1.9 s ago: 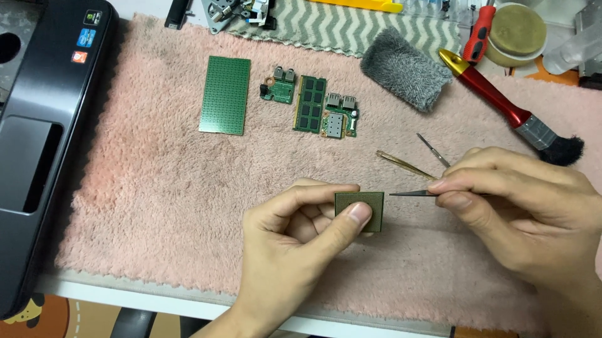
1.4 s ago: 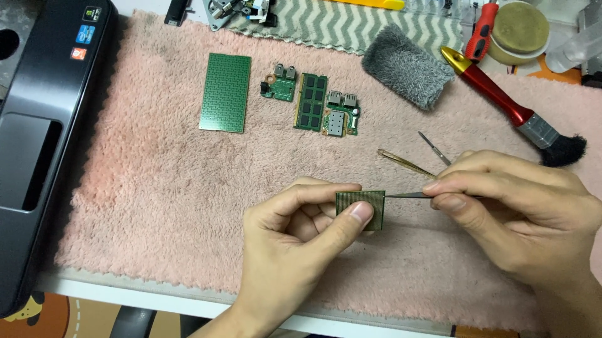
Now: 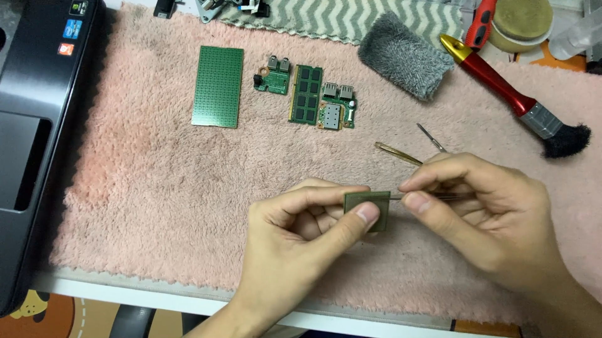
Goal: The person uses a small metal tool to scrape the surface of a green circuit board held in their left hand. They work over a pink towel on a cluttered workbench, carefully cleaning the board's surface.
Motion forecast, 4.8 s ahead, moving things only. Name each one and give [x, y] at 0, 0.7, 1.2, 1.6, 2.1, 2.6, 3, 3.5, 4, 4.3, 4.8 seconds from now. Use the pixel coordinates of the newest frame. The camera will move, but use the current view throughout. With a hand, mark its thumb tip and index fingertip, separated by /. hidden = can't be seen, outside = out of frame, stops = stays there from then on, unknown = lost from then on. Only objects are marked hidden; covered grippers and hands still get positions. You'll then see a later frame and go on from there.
square green CPU chip: [367, 211] [355, 205] [356, 205] [372, 214] [394, 222] [388, 219] [365, 207] [355, 210] [355, 210] [362, 213] [387, 220]
silver tweezers: [421, 197] [431, 190] [431, 189] [420, 204] [436, 229] [434, 219] [429, 197] [433, 196] [432, 197] [427, 200] [435, 218]
left hand: [366, 218]/[361, 201] [354, 207]/[351, 190] [356, 207]/[355, 192] [376, 224]/[375, 201] [385, 234]/[390, 221] [382, 225]/[383, 212] [362, 210]/[363, 191] [355, 208]/[354, 194] [354, 207]/[351, 195] [363, 215]/[360, 198] [388, 236]/[390, 216]
right hand: [410, 203]/[409, 188] [430, 183]/[423, 182] [428, 185]/[420, 182] [400, 212]/[410, 192] [408, 241]/[466, 257] [408, 231]/[434, 217] [424, 197]/[415, 189] [431, 190]/[423, 189] [431, 192]/[424, 190] [425, 195]/[417, 192] [411, 231]/[446, 215]

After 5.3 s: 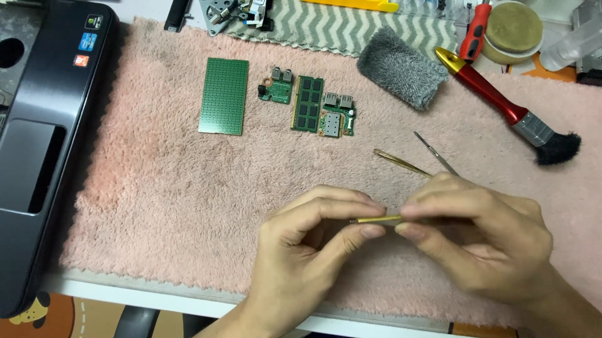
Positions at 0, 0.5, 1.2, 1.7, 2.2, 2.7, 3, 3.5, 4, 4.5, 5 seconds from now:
square green CPU chip: [378, 220] [362, 211] [357, 208] [355, 207] [364, 210] [388, 229] [384, 226] [370, 215] [360, 214] [357, 213] [375, 220]
silver tweezers: [431, 220] [429, 198] [429, 196] [428, 195] [426, 199] [428, 226] [427, 224] [435, 211] [435, 204] [432, 203] [428, 211]
left hand: [380, 231]/[379, 216] [359, 212]/[360, 190] [354, 208]/[354, 191] [354, 207]/[353, 188] [367, 219]/[365, 192] [388, 245]/[386, 233] [386, 241]/[384, 226] [372, 224]/[372, 201] [362, 213]/[361, 195] [359, 211]/[359, 194] [381, 236]/[384, 204]
right hand: [399, 231]/[412, 206] [425, 195]/[414, 194] [429, 192]/[418, 191] [427, 192]/[416, 192] [420, 199]/[407, 195] [405, 242]/[441, 229] [405, 240]/[442, 232] [410, 212]/[409, 202] [420, 200]/[420, 198] [420, 199]/[421, 197] [404, 218]/[421, 201]

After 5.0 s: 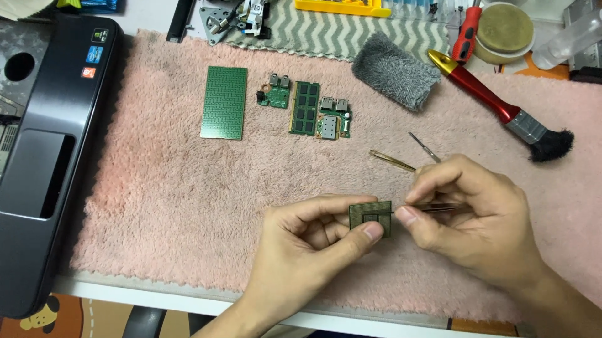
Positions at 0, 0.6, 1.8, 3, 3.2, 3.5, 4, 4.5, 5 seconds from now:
square green CPU chip: [370, 219] [368, 216] [373, 216] [337, 187] [347, 207] [347, 211] [349, 212] [362, 193] [344, 178]
silver tweezers: [421, 209] [413, 204] [415, 211] [450, 129] [441, 129] [448, 133] stops
small metal precision screwdriver: [431, 154] [431, 154] [431, 154] [431, 154] [431, 154] [431, 154] [454, 188] [597, 197] [409, 138]
left hand: [376, 234]/[379, 203] [369, 225]/[370, 198] [376, 233]/[381, 205] [330, 191]/[318, 171] [349, 215]/[335, 187] [354, 240]/[353, 207] [345, 236]/[345, 205] [360, 218]/[358, 195] [344, 199]/[341, 183]
right hand: [399, 216]/[415, 200] [401, 208]/[398, 197] [387, 221]/[398, 198] [440, 154]/[441, 146] [431, 163]/[428, 148] [453, 174]/[441, 166] [475, 200]/[448, 190] [585, 203]/[548, 192] [377, 158]/[392, 141]

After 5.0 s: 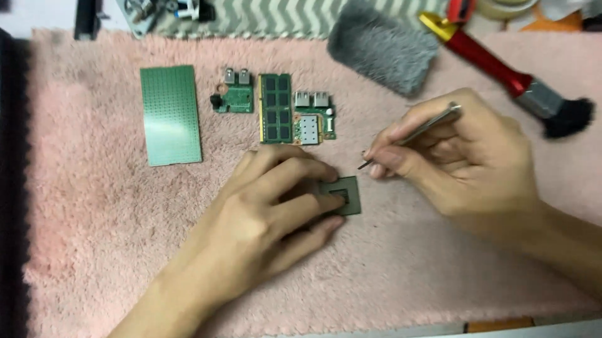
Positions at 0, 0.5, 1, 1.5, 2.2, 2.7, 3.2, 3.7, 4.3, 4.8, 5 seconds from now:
small metal precision screwdriver: [414, 134] [401, 156] [395, 162] [393, 198] [398, 140] [387, 146] [386, 161] [398, 205] [397, 144] [391, 146] [391, 148]
left hand: [344, 225]/[337, 202] [348, 216]/[338, 193] stops
right hand: [377, 162]/[394, 141] [356, 173]/[366, 158] [350, 179]/[371, 153] [356, 210]/[363, 202] [353, 159]/[374, 136] [347, 163]/[367, 143] [344, 177]/[363, 157] [361, 218]/[370, 203] [349, 162]/[371, 143] [347, 165]/[368, 143] [346, 167]/[368, 146]

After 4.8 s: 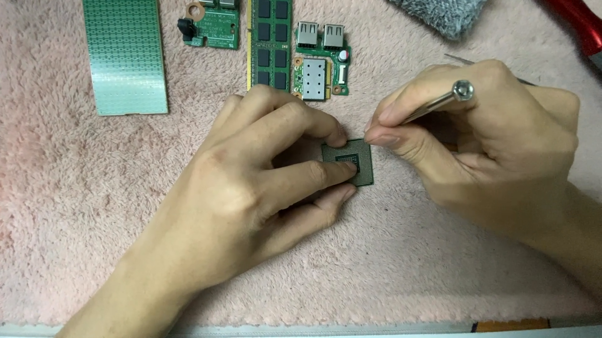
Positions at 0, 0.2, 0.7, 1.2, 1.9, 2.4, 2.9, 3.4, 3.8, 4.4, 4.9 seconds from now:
small metal precision screwdriver: [420, 112] [419, 115] [419, 162] [418, 189] [437, 110] [420, 108] [414, 121] [412, 187] [413, 190] [417, 191] [418, 206]
right hand: [361, 132]/[392, 104] [358, 135]/[392, 109] [366, 177]/[383, 159] [362, 197]/[385, 178] [372, 132]/[403, 113] [361, 128]/[390, 112] [357, 141]/[385, 120] [361, 197]/[384, 180] [361, 201]/[383, 182] [365, 204]/[387, 183] [362, 210]/[367, 201]

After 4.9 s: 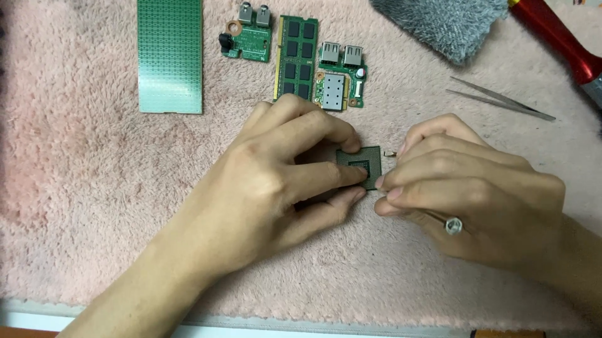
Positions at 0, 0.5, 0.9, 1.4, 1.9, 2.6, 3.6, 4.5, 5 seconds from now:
small metal precision screwdriver: [423, 210] [423, 143] [422, 130] [426, 131] [423, 173] [425, 195] [426, 195] [430, 191] [422, 158]
right hand: [371, 212]/[376, 204] [369, 154]/[398, 136] [365, 141]/[397, 127] [368, 145]/[398, 128] [371, 183]/[398, 167] [376, 201]/[396, 187] [377, 204]/[400, 186] [375, 208]/[386, 194] [368, 163]/[398, 151]

